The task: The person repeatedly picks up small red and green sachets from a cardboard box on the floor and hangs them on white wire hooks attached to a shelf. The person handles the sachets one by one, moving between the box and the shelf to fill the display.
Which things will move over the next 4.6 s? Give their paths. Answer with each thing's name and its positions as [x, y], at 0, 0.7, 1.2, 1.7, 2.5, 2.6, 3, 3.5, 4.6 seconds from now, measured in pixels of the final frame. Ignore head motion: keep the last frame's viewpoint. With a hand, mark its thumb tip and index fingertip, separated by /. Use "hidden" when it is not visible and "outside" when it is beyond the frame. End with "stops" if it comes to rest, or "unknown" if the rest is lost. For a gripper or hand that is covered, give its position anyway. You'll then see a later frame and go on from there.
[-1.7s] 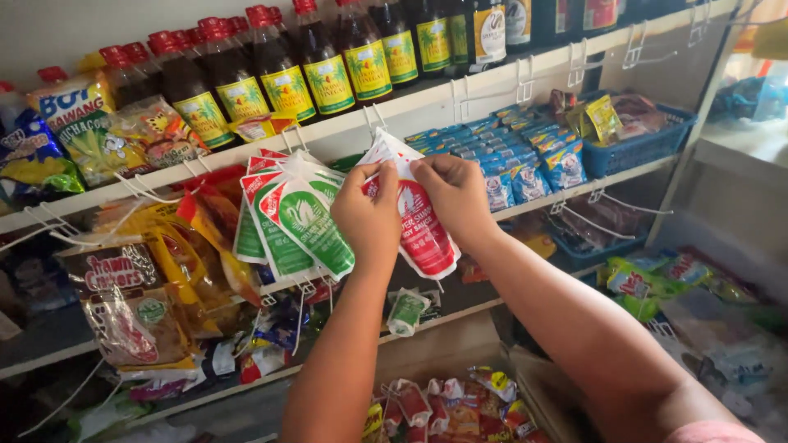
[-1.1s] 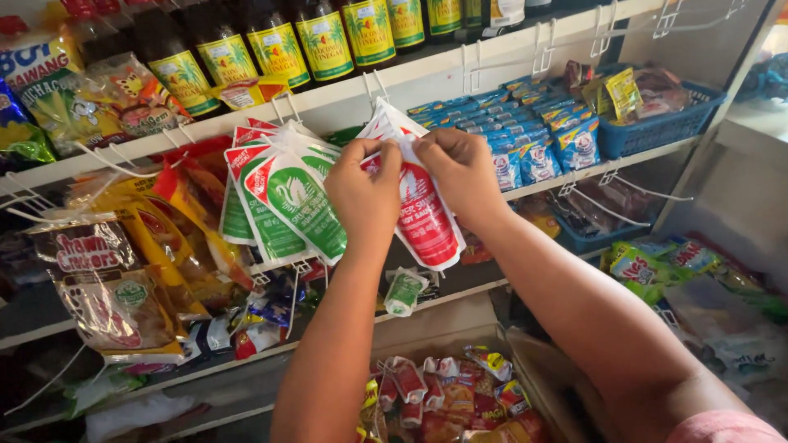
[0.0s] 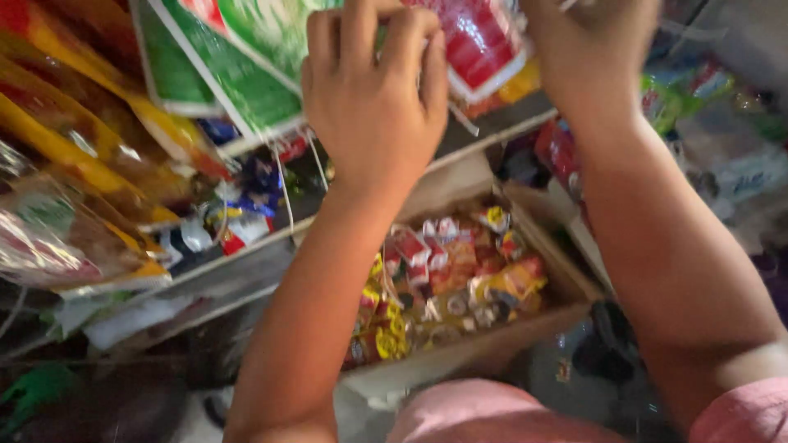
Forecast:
red soy sauce sachet: [410, 246] [410, 246] [403, 235] [435, 274] [488, 241] [493, 229] [539, 133] outside outside
left hand: [437, 39]/[425, 36] [423, 282]/[411, 252] [416, 262]/[418, 242] [434, 287]/[432, 271] [473, 308]/[473, 295] [471, 283]/[469, 267] [534, 45]/[515, 18] outside outside
right hand: outside/[539, 2] [443, 283]/[441, 275] [442, 281]/[440, 271] [448, 265]/[445, 270] [505, 197]/[492, 198] [513, 184]/[496, 184] [553, 19]/[548, 15] outside outside

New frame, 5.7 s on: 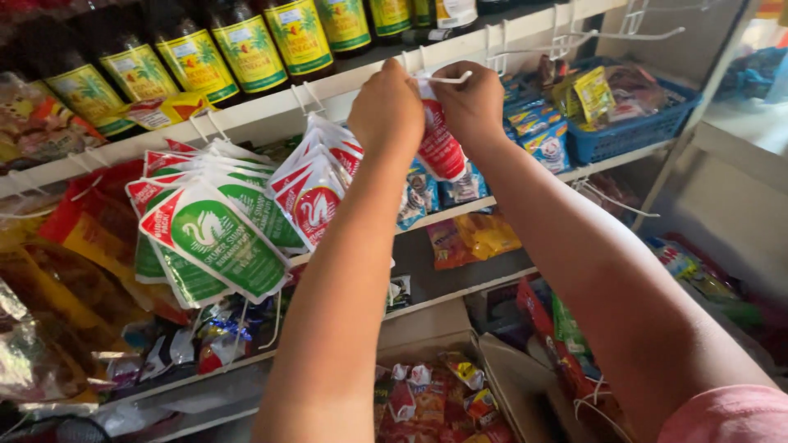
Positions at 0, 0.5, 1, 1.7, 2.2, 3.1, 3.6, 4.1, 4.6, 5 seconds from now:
red soy sauce sachet: [440, 135] [398, 133] hidden hidden hidden hidden hidden hidden hidden hidden
red soy sauce sachet: hidden [370, 420] [375, 423] [379, 424] [398, 386] [572, 251] [540, 178] [474, 138] [405, 165] [405, 165]
left hand: [413, 76]/[400, 79] [429, 181]/[429, 173] [385, 400]/[387, 395] [384, 440]/[381, 420] [396, 437]/[399, 418] [510, 73]/[500, 77] [492, 47]/[485, 55] [442, 111]/[438, 94] [441, 217]/[437, 190] [430, 430]/[434, 412]
right hand: [435, 79]/[439, 77] [442, 138]/[442, 134] [412, 369]/[408, 367] [403, 416]/[395, 425] [431, 363]/[424, 355] [528, 87]/[515, 89] [514, 59]/[502, 53] [458, 69]/[457, 76] [454, 158]/[466, 137] [456, 318]/[455, 313]

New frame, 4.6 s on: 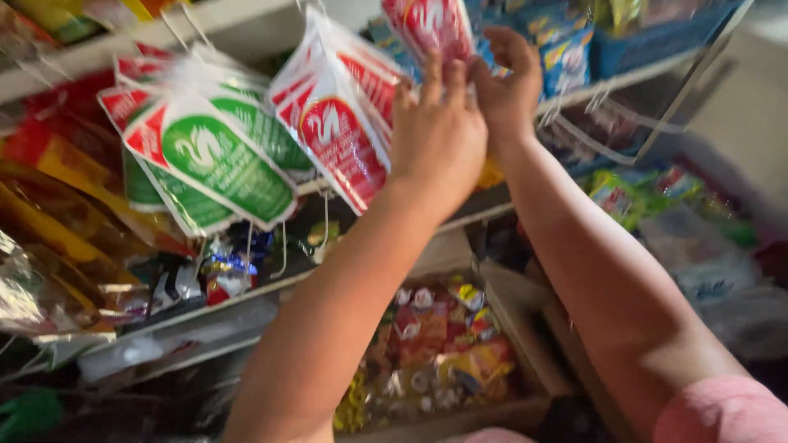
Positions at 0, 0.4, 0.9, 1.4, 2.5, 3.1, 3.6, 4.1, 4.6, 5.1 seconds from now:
red soy sauce sachet: [359, 286] [359, 286] [359, 286] [368, 286] [475, 303] [637, 66] [611, 47] [562, 24] [538, 31] [538, 31]
left hand: [468, 122]/[463, 93] [448, 334]/[452, 319] [386, 328]/[384, 311] [374, 314]/[374, 316] [469, 249]/[465, 229] outside outside outside [477, 92]/[471, 78] [427, 320]/[428, 314]
right hand: [476, 64]/[491, 38] [471, 237]/[470, 232] [414, 331]/[414, 324] [411, 329]/[411, 323] [477, 259]/[464, 246] outside outside outside [488, 26]/[495, 34] [460, 269]/[458, 267]

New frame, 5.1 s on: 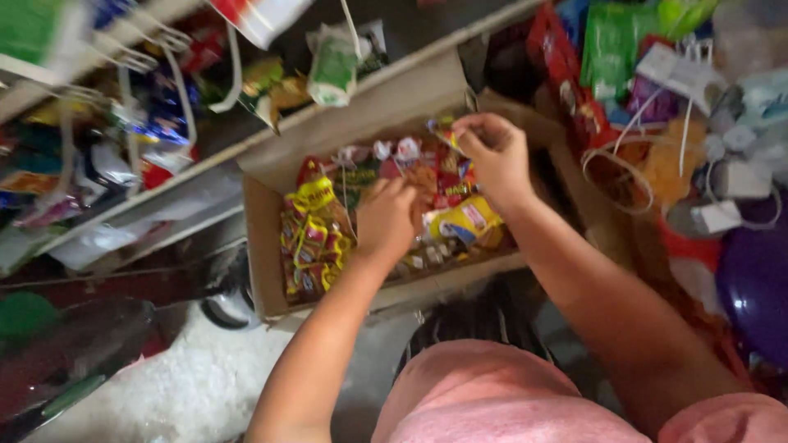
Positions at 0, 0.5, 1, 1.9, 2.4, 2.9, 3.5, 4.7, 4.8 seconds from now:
red soy sauce sachet: [390, 171] [390, 171] [396, 175] [480, 205] hidden hidden hidden hidden hidden
left hand: [418, 202]/[419, 195] [403, 208]/[397, 181] [397, 195]/[399, 187] [471, 211]/[474, 199] unknown
right hand: [460, 131]/[457, 128] [430, 210]/[428, 203] [439, 202]/[433, 203] [484, 164]/[476, 150] outside unknown

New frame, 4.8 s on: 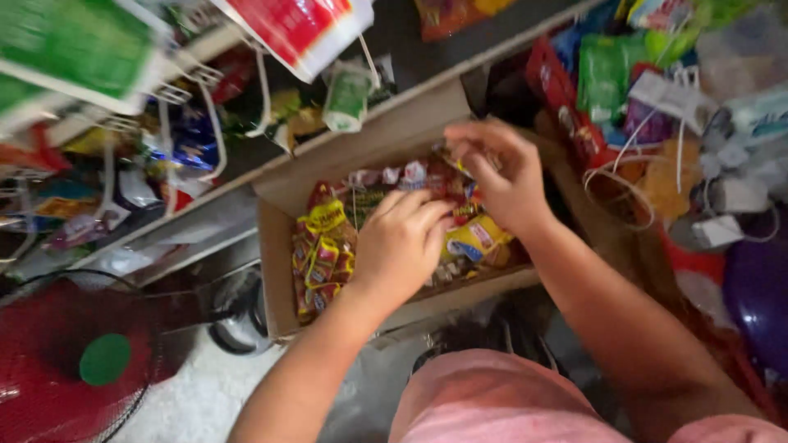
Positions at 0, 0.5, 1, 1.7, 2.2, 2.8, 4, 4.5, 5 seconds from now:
wide red soy sauce sachet: [414, 175] [414, 175] [408, 158] [425, 215] [469, 224] [634, 307] outside outside outside
red soy sauce sachet: [377, 163] [377, 163] [387, 185] [404, 224] hidden hidden hidden hidden hidden
left hand: [446, 225]/[449, 207] [410, 216]/[408, 192] [413, 173]/[400, 154] [425, 252]/[422, 247] [446, 201]/[430, 172] [686, 123]/[662, 51] unknown
right hand: [463, 153]/[451, 138] [429, 215]/[426, 199] [425, 216]/[428, 197] [430, 220]/[432, 215] [481, 206]/[483, 199] [586, 170]/[602, 153] unknown

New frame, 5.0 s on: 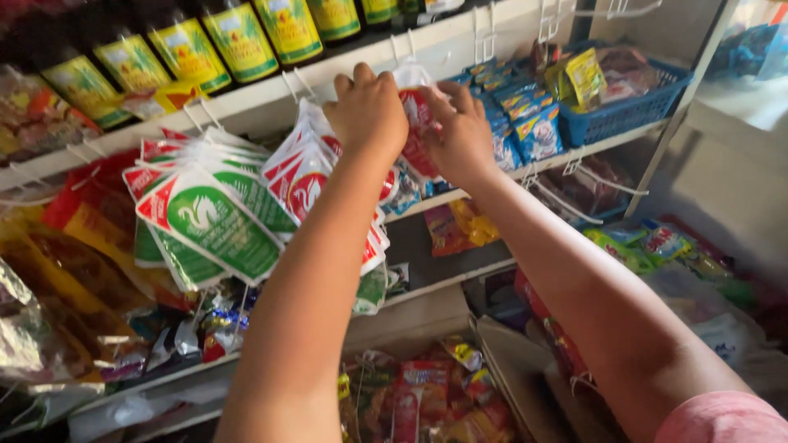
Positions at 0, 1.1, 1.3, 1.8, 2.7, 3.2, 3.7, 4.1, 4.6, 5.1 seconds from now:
wide red soy sauce sachet: [419, 123] hidden hidden hidden hidden hidden hidden hidden [448, 160] [448, 160]
red soy sauce sachet: hidden [403, 390] [404, 393] [414, 374] [421, 365] [420, 366] hidden hidden hidden hidden
red soy sauce sachet: [369, 335] [369, 335] [369, 335] [380, 346] [397, 380] [396, 386] [411, 412] [422, 410] [455, 398] [519, 346]
white wire hook: [361, 360] [361, 360] [361, 360] [361, 360] [361, 360] [369, 377] [366, 370] [373, 366] hidden hidden
left hand: [388, 100]/[383, 87] [390, 418]/[390, 406] [388, 398]/[389, 383] [376, 350]/[375, 333] [354, 347]/[353, 348] [347, 353]/[343, 356] [381, 406]/[375, 405] [400, 429]/[398, 424] [440, 354]/[440, 351] [493, 291]/[480, 285]
right hand: [432, 134]/[422, 89] [413, 402]/[410, 387] [399, 420]/[395, 399] [411, 417]/[403, 377] [419, 400]/[400, 387] [421, 406]/[405, 397] [429, 427]/[416, 413] [444, 425]/[429, 405] [498, 408]/[477, 394] [543, 266]/[534, 252]

